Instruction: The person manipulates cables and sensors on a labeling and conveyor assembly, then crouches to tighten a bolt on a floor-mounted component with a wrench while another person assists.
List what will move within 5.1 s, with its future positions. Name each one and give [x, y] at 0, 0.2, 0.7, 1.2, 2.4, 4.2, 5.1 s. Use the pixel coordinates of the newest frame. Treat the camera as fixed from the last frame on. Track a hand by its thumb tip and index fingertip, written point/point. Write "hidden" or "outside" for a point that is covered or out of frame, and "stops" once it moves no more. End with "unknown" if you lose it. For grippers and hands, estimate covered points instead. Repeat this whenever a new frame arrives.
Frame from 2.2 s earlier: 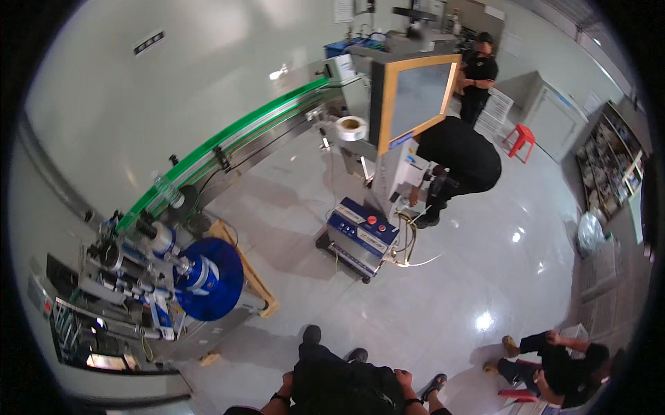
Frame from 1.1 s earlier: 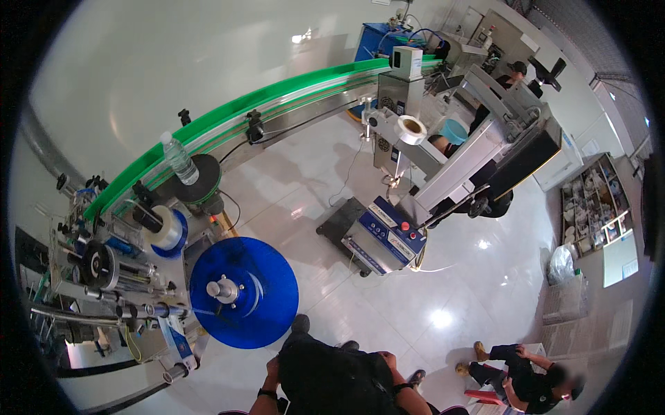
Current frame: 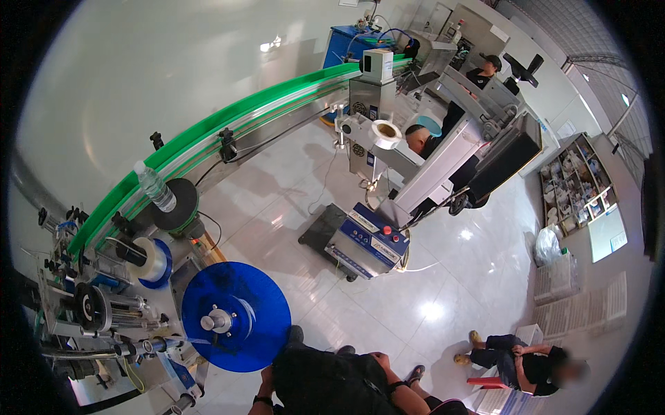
thin black sensor cable: [324, 185] [324, 185] [324, 185] [324, 185] [324, 185] [333, 183] [322, 214]
left hand: [275, 364]/[276, 363] [277, 361]/[279, 363] [283, 360]/[284, 361] [296, 363]/[296, 364] [302, 379]/[303, 378] [303, 312]/[306, 314] [286, 212]/[294, 204]
right hand: [370, 355]/[369, 356] [371, 354]/[370, 356] [374, 352]/[373, 354] [383, 354]/[381, 355] [393, 342]/[390, 344] [328, 172]/[328, 172] [318, 185]/[314, 190]

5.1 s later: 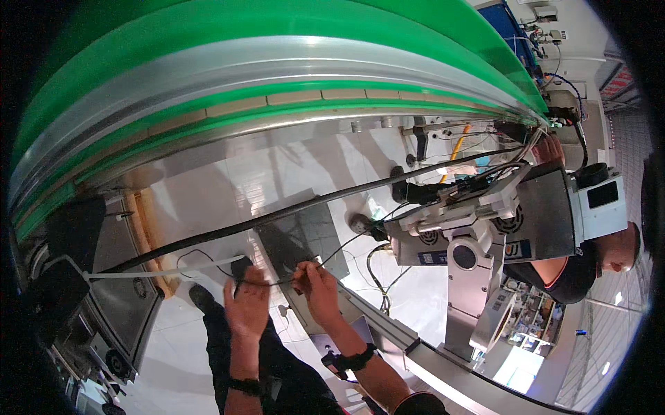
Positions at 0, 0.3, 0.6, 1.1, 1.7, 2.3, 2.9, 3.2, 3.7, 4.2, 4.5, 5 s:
thin black sensor cable: [291, 280] [290, 314] [297, 318] [277, 350] outside outside outside outside outside outside outside outside
left hand: [228, 282]/[248, 273] [189, 305]/[193, 298] [189, 327]/[196, 321] [234, 381]/[241, 371] outside outside outside outside outside outside/[369, 414] outside/[371, 414] outside/[356, 412]
right hand: [312, 267]/[300, 267] [332, 275]/[321, 275] [363, 275]/[358, 271] [346, 290]/[348, 278] outside outside outside/[511, 411] [484, 408]/[488, 400] outside/[456, 414] outside/[469, 406] outside/[456, 408] outside

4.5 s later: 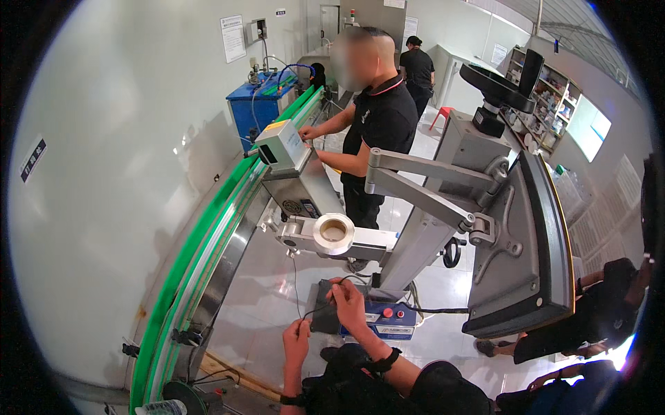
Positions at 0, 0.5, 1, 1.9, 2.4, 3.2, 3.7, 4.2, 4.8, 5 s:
left hand: [306, 323]/[310, 323] [312, 329]/[316, 330] [315, 327]/[315, 323] [307, 322]/[311, 321] [313, 322]/[317, 323] [320, 325]/[322, 327] [317, 325]/[321, 326] [305, 324]/[310, 324] stops
right hand: [338, 287]/[333, 284] [332, 285]/[323, 292] [310, 302]/[307, 306] [319, 286]/[309, 293] [323, 284]/[315, 295] [340, 270]/[332, 266] [328, 273]/[326, 263] [310, 294]/[305, 284] [319, 291]/[313, 283] [318, 292]/[311, 284]

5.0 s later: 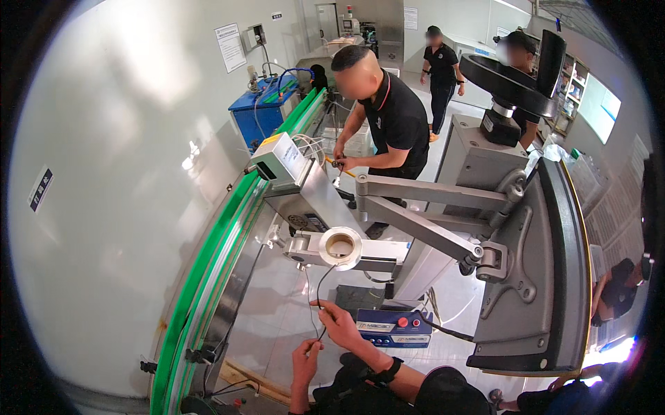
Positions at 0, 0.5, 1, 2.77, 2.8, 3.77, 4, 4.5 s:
thin black sensor cable: [319, 336] [316, 334] [322, 332] [310, 355] [309, 354] [312, 330] stops
left hand: [317, 345]/[319, 343] [315, 343]/[318, 342] [321, 339]/[323, 337] [291, 384]/[295, 382] [291, 385]/[295, 383] [292, 396]/[293, 394] [293, 394]/[294, 393] [294, 391]/[295, 389]
right hand: [323, 313]/[316, 305] [321, 318]/[314, 309] [326, 317]/[320, 305] [321, 346]/[319, 344] [320, 343]/[318, 341] [298, 309]/[296, 307] [298, 310]/[296, 308] [309, 305]/[302, 305]

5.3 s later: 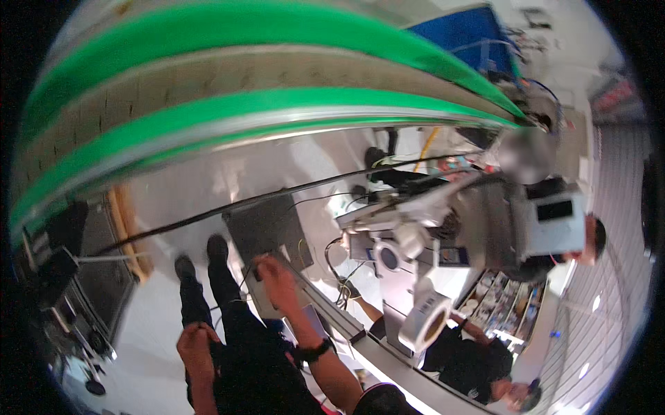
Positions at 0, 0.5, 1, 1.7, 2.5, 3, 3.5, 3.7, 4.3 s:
thin black sensor cable: [245, 278] [271, 337] [321, 391] [407, 397] [377, 347] [361, 316] [378, 350] [375, 349] [374, 356]
left hand: [202, 329]/[205, 327] [237, 357]/[239, 351] [277, 398]/[279, 389] [353, 406]/[361, 394] [264, 370]/[267, 359] [235, 362]/[237, 352] [223, 366]/[225, 357] [220, 359]/[222, 351] [179, 312]/[181, 311]
right hand: [261, 270]/[260, 267] [254, 379]/[244, 358] outside [469, 373]/[470, 370] [466, 327]/[462, 323] [453, 303]/[456, 297] [455, 338]/[460, 331] [450, 341]/[453, 335] [448, 348]/[450, 340]

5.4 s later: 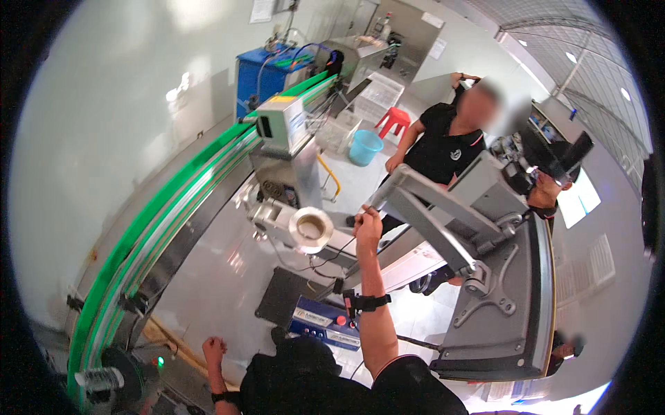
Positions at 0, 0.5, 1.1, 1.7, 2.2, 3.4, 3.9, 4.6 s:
thin black sensor cable: [315, 267] [310, 268] [305, 266] [248, 287] [238, 293] [234, 267] [235, 274] [296, 338]
left hand: [219, 339]/[221, 342] [218, 332]/[220, 335] [220, 329]/[222, 331] [255, 304]/[259, 301] [224, 313]/[232, 314] [205, 307]/[213, 312] [246, 291]/[252, 289] [286, 355]/[289, 354]
right hand: [364, 216]/[364, 208] [362, 209]/[356, 214] [354, 205]/[355, 201] [247, 302]/[245, 302] [239, 319]/[239, 323] [251, 266]/[254, 265] [255, 310]/[255, 306] [342, 344]/[340, 344]

